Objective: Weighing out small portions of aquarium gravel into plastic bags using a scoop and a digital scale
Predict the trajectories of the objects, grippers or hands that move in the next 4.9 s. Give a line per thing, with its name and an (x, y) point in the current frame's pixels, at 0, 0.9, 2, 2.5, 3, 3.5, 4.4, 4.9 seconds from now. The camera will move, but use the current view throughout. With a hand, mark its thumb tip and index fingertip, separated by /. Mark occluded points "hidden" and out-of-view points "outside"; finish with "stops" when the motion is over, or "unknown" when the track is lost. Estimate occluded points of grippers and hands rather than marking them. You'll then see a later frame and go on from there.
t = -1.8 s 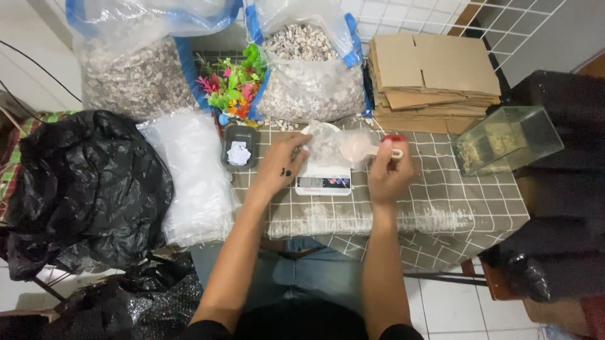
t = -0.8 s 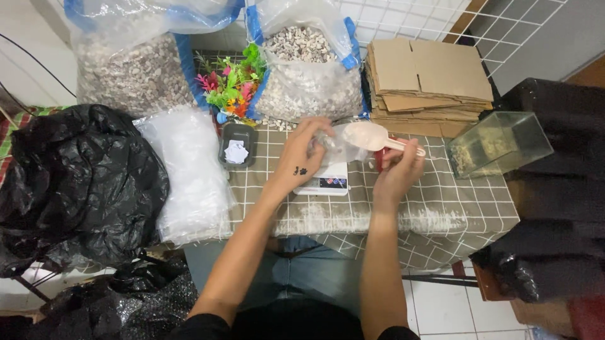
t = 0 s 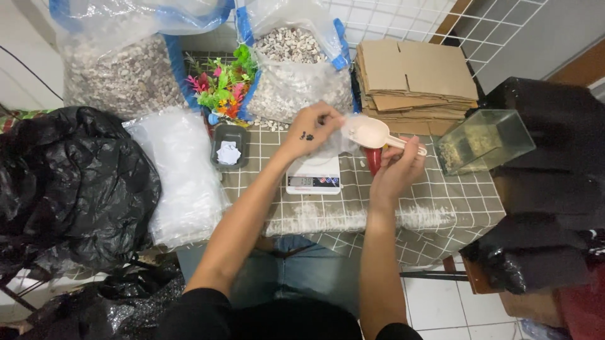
pale pink plastic scoop: (376, 135) (410, 131) (424, 136) (398, 145) (360, 136) (365, 138) (400, 135) (331, 37)
small clear plastic bag of gravel: (333, 142) (336, 136) (336, 136) (352, 134) (326, 138) stops
left hand: (341, 121)/(342, 120) (267, 82)/(285, 84) (311, 124)/(318, 118) (374, 139)/(355, 118) (321, 129)/(321, 115) (317, 125)/(313, 111) (264, 105)/(257, 90) (294, 143)/(304, 134)
right hand: (417, 140)/(400, 140) (444, 144)/(432, 141) (470, 153)/(454, 151) (437, 155)/(423, 156) (388, 143)/(382, 140) (398, 148)/(389, 144) (438, 146)/(431, 146) (337, 50)/(334, 40)

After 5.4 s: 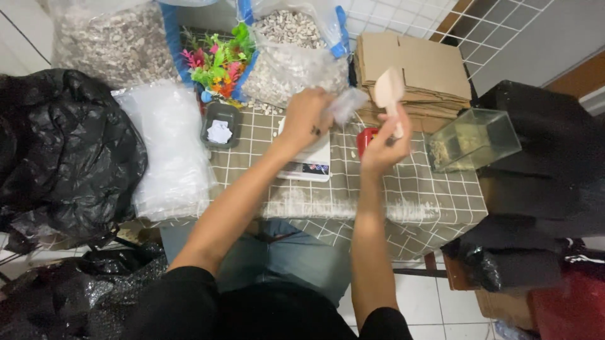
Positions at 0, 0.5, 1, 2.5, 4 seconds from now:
pale pink plastic scoop: (390, 96) (389, 105) (385, 109) (340, 131) (351, 135)
small clear plastic bag of gravel: (338, 110) (324, 105) (335, 122) (330, 133) (325, 134)
left hand: (332, 118)/(333, 108) (327, 119)/(313, 95) (290, 100)/(284, 79) (327, 117)/(340, 108) (316, 137)/(322, 133)
right hand: (394, 118)/(396, 107) (390, 125)/(392, 113) (388, 125)/(390, 115) (364, 127)/(353, 131) (391, 140)/(371, 135)

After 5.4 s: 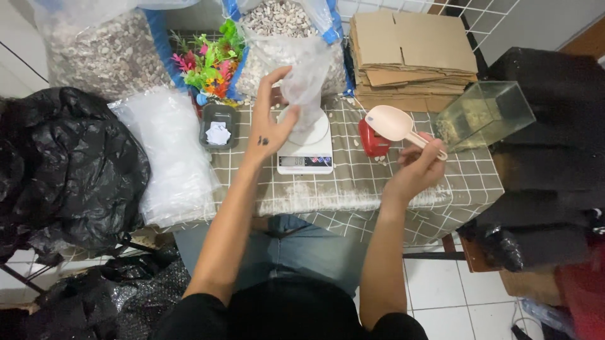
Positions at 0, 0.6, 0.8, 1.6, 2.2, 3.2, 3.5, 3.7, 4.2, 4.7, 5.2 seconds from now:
pale pink plastic scoop: (399, 128) (384, 104) (381, 77) (344, 47) (350, 47) (337, 47) (348, 38) (322, 38) (311, 30) (311, 34) (302, 28)
left hand: (298, 106)/(287, 68) (235, 79)/(245, 75) (228, 74)/(238, 71) (297, 98)/(291, 113) (291, 112)/(296, 75) (275, 60)/(281, 58) (273, 66)/(279, 62) (282, 82)/(289, 56) (285, 76)/(290, 55) (273, 59)/(278, 46) (271, 54)/(279, 46)
right hand: (439, 142)/(419, 137) (418, 120)/(402, 110) (409, 93)/(400, 85) (365, 50)/(356, 49) (373, 52)/(362, 51) (374, 48)/(360, 38) (376, 48)/(367, 40) (335, 50)/(333, 39) (325, 37)/(321, 28) (330, 40)/(325, 34) (322, 29)/(315, 24)

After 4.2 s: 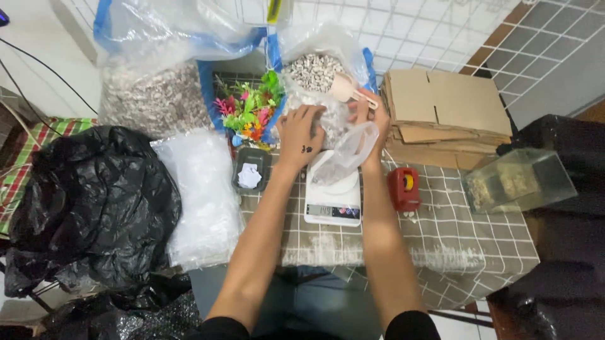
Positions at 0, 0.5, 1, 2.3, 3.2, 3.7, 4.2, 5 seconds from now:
pale pink plastic scoop: (350, 91) (346, 98) (338, 94) (337, 98) (390, 100) (417, 134) (402, 130) (369, 133)
left hand: (320, 129)/(326, 110) (310, 113)/(316, 102) (308, 109)/(317, 102) (307, 109)/(316, 95) (306, 87)/(315, 78) (332, 110)/(337, 101) (314, 119)/(322, 112) (374, 170)/(383, 119)
right hand: (363, 98)/(359, 90) (367, 100)/(362, 93) (360, 90)/(353, 85) (368, 94)/(355, 92) (433, 97)/(415, 98) (474, 122)/(448, 124) (439, 138)/(429, 127) (423, 129)/(410, 102)

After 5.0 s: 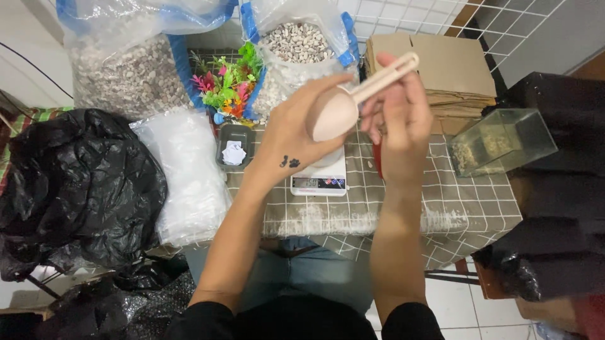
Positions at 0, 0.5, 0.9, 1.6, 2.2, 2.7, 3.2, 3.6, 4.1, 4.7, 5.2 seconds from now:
pale pink plastic scoop: (348, 102) (350, 28) (330, 5) outside stops
small clear plastic bag of gravel: (326, 157) (326, 157) (326, 157) (326, 157) (320, 135) (291, 121) (296, 123) (304, 136) (307, 160) (314, 159) (316, 161)
left hand: (345, 135)/(348, 80) (360, 46)/outside outside (310, 31)/(315, 18) (320, 160)/(316, 110) (285, 112)/(293, 112) (309, 123)/(300, 121) (297, 122)/(301, 120) (307, 130)/(310, 123) (297, 135)/(304, 133) (292, 136)/(298, 141)
right hand: (388, 88)/(377, 62) (367, 25)/(366, 5) outside (345, 50)/(340, 37) (328, 140)/(329, 129) (310, 120)/(311, 116) (312, 122)/(317, 125) (313, 128)/(322, 111) (318, 121)/(325, 108) (358, 111)/(347, 102) (340, 125)/(343, 115)

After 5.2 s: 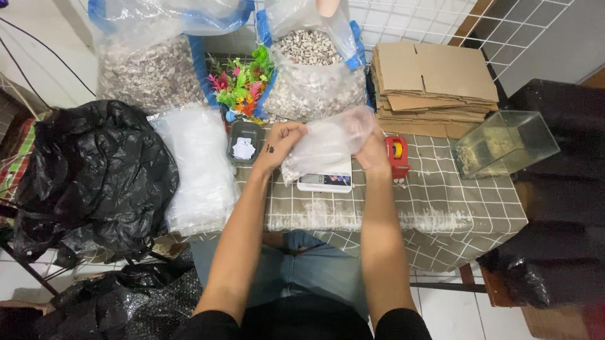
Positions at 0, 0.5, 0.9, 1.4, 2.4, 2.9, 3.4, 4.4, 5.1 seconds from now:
small clear plastic bag of gravel: (327, 144) (326, 131) (326, 127) (326, 124) (309, 134) (312, 133) (313, 139) (325, 105) (341, 105)
left hand: (302, 133)/(307, 137) (295, 119)/(297, 133) (295, 117)/(300, 129) (294, 115)/(301, 121) (282, 101)/(286, 104) (267, 97)/(263, 94) (288, 104)/(278, 89) (303, 117)/(306, 117) (321, 140)/(330, 113)
right hand: (349, 121)/(351, 112) (382, 107)/(360, 100) (380, 103)/(386, 102) (358, 106)/(348, 101) (317, 135)/(316, 124) (332, 129)/(332, 125) (324, 138)/(322, 135) (322, 124)/(323, 117) (344, 115)/(344, 115)

